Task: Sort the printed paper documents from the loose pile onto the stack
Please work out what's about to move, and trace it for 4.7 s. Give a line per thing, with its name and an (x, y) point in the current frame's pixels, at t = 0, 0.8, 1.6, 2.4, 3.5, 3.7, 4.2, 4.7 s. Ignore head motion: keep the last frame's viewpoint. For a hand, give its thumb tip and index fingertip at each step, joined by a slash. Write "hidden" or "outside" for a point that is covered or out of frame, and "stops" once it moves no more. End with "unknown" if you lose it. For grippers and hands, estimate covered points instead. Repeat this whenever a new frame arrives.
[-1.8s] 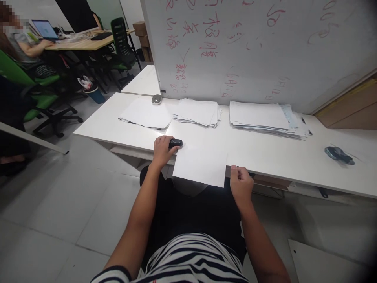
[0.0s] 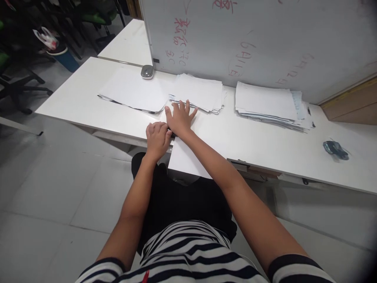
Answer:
set of white paper sheets: (193, 155) (193, 155) (193, 155) (193, 155) (193, 155) (193, 155) (201, 155) (233, 159)
right hand: (166, 107)/(172, 105) (167, 106)/(171, 104) (167, 107)/(170, 105) (168, 107)/(171, 108) (190, 115)/(186, 111) (236, 167)/(231, 162) (221, 169)/(217, 166) (254, 177)/(250, 168)

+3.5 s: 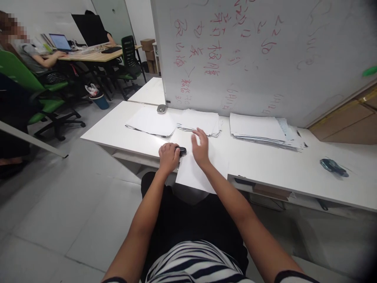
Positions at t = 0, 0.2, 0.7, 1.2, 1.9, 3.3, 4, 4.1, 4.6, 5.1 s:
set of white paper sheets: (199, 171) (199, 171) (205, 171) (233, 174) hidden (258, 126) stops
set of white paper sheets: (199, 120) (199, 120) (199, 120) (199, 120) (199, 120) (202, 119) (201, 120) (201, 120) (200, 121) (205, 112)
right hand: (194, 137)/(191, 134) (235, 179)/(232, 177) (223, 183)/(220, 182) (253, 189)/(250, 183) unknown

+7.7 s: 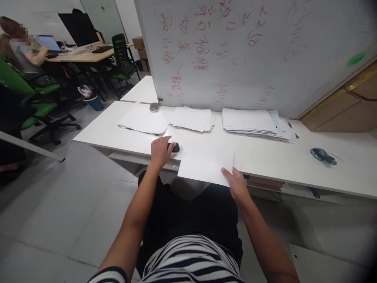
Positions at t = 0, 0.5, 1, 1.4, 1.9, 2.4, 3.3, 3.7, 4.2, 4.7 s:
black stapler: (171, 147) (169, 146) (170, 147) (170, 146) (170, 147) (171, 147) (171, 148) (163, 147) stops
set of white paper sheets: (206, 163) (198, 167) (197, 167) (197, 166) (197, 168) stops
left hand: (174, 144)/(172, 139) (172, 141)/(170, 144) (172, 141)/(170, 145) (171, 141)/(169, 146) (171, 141)/(169, 147) (171, 142)/(170, 147) (183, 127)/(179, 133) (186, 134)/(182, 133) stops
right hand: (223, 168)/(221, 163) (215, 170)/(212, 166) (214, 169)/(210, 165) (213, 169)/(210, 165) (214, 170)/(211, 167) (214, 171)/(211, 168) (214, 172)/(211, 168) (213, 172)/(210, 169) (213, 172)/(211, 171) (212, 172)/(209, 173)

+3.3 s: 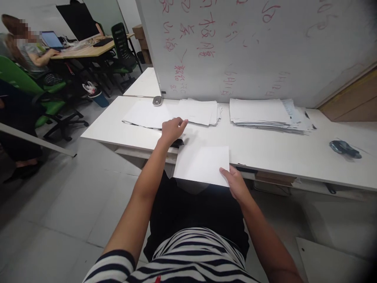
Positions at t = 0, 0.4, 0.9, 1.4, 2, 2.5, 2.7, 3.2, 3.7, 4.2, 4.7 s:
black stapler: (176, 143) (168, 142) (167, 142) (166, 142) (172, 143) stops
set of white paper sheets: (203, 164) (203, 164) (204, 165) (203, 165) (201, 167) (215, 176) (216, 177) (214, 176) (243, 145) (257, 111) (257, 111)
left hand: (187, 121)/(183, 128) (191, 128)/(186, 128) (191, 128)/(186, 127) (190, 127)/(186, 127) (167, 130)/(170, 131) (168, 135)/(167, 141) (168, 135)/(168, 141) (167, 135)/(167, 141) stops
right hand: (220, 168)/(217, 164) (219, 168)/(216, 164) (219, 167)/(217, 166) (218, 168)/(215, 168) (217, 169)/(216, 167) (231, 179)/(229, 177) (231, 179)/(230, 177) (228, 178)/(227, 177) (260, 148)/(260, 146) (244, 107)/(253, 97) (202, 125)/(201, 120)

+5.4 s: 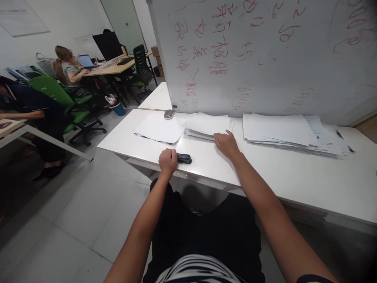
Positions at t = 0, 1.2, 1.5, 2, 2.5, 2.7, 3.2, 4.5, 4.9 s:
set of white paper sheets with small print: (207, 126) (222, 176) (220, 188) (239, 192) (224, 163) (225, 162) (228, 173) (210, 185) (211, 184)
left hand: (173, 150)/(174, 157) (178, 174)/(179, 172) (200, 181)/(204, 180) (214, 189)/(227, 186) (204, 169)/(204, 167) (204, 170)/(204, 168) (201, 172)/(199, 166) (184, 161)/(181, 155) (184, 162)/(182, 156)
right hand: (217, 138)/(212, 137) (248, 203)/(238, 193) (242, 215)/(239, 203) (266, 199)/(290, 179) (248, 185)/(244, 178) (242, 184)/(254, 172) (251, 190)/(247, 187) (233, 192)/(229, 186) (234, 192)/(230, 186)

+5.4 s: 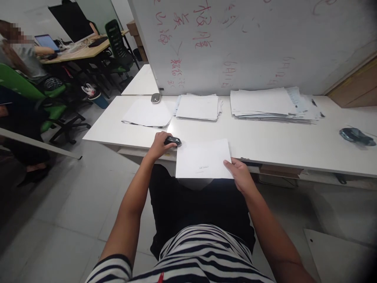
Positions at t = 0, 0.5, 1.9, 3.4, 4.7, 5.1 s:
set of white paper sheets with small print: (204, 159) (204, 159) (200, 165) (258, 99) stops
left hand: (175, 144)/(173, 138) (168, 133)/(175, 136) (173, 129)/(176, 134) stops
right hand: (225, 160)/(221, 157) (225, 161)/(221, 157) (220, 168)/(217, 164) (273, 98)/(296, 84) (209, 117)/(204, 118) (207, 118)/(205, 121)

